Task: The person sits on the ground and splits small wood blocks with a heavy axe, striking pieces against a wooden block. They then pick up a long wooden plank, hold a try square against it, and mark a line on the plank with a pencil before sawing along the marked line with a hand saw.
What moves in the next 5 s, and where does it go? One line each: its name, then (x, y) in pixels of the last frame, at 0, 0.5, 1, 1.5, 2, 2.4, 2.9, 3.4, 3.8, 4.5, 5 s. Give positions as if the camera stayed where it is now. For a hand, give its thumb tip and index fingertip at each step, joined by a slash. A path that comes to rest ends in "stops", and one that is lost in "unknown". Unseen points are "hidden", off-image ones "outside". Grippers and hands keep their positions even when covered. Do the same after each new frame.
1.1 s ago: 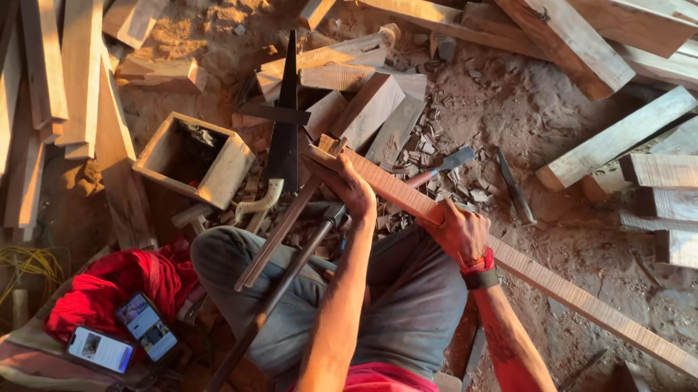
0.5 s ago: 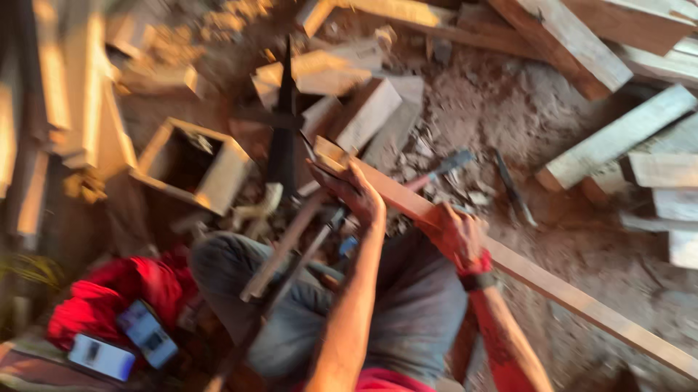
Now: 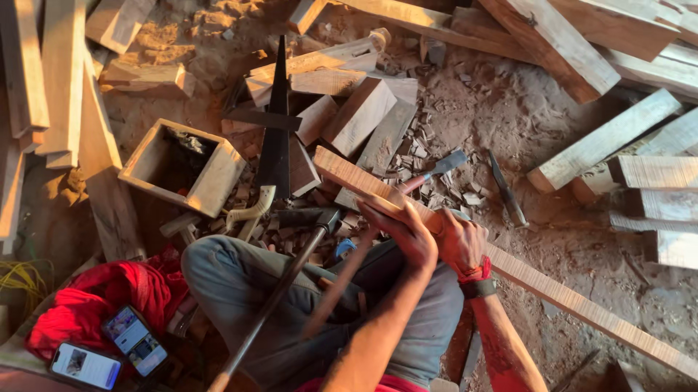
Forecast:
long wooden plank: (508, 266) (501, 278) (510, 271) (533, 244) (529, 246) (540, 255) (530, 290) (534, 294) (510, 268) (538, 266) (521, 262)
wooden marking gauge: (358, 257) (113, 151) (189, 122) (163, 132) stops
hand saw with pale handle: (274, 150) (274, 150) (274, 150) (274, 150) (274, 150) (274, 150) (274, 150) (274, 150) (274, 150) (206, 184) (314, 253)
short thick wooden block: (360, 115) (360, 115) (360, 115) (340, 131) (340, 137) (356, 177) (368, 223) (364, 229) stops
left hand: (389, 197)/(344, 198) (198, 163)/(182, 144) (252, 145)/(244, 127) (345, 151)/(305, 134) (350, 164)/(319, 143) (374, 203)/(335, 170) (383, 252)/(338, 205) (354, 169)/(322, 139) (317, 183)/(281, 143) (237, 228)/(211, 211) (315, 306)/(307, 279)
right hand: (422, 233)/(436, 221) (407, 241)/(433, 216) (419, 247)/(433, 199) (465, 228)/(486, 173) (467, 235)/(489, 174) (466, 231)/(483, 178) (434, 263)/(448, 210) (538, 323)/(548, 258) (532, 296)/(545, 238) (377, 216)/(397, 163) (361, 217)/(380, 159)

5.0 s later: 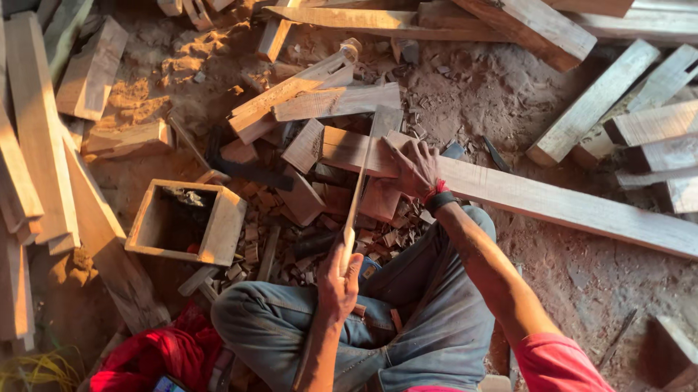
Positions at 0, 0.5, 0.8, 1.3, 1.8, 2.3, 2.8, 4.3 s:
long wooden plank: (510, 193) (504, 190) (502, 187) (500, 187) (494, 187) (495, 185) (504, 188) (495, 178)
hand saw with pale handle: (356, 201) (360, 199) (367, 163) (369, 150) (351, 241) (347, 233) (371, 138) (356, 178)
left hand: (357, 255)/(347, 237) (367, 239)/(353, 218) (372, 214)/(359, 198) (375, 188)/(360, 173) (354, 304)/(343, 283) (347, 299)/(339, 282) (380, 176)/(371, 168) (360, 228)/(354, 212)

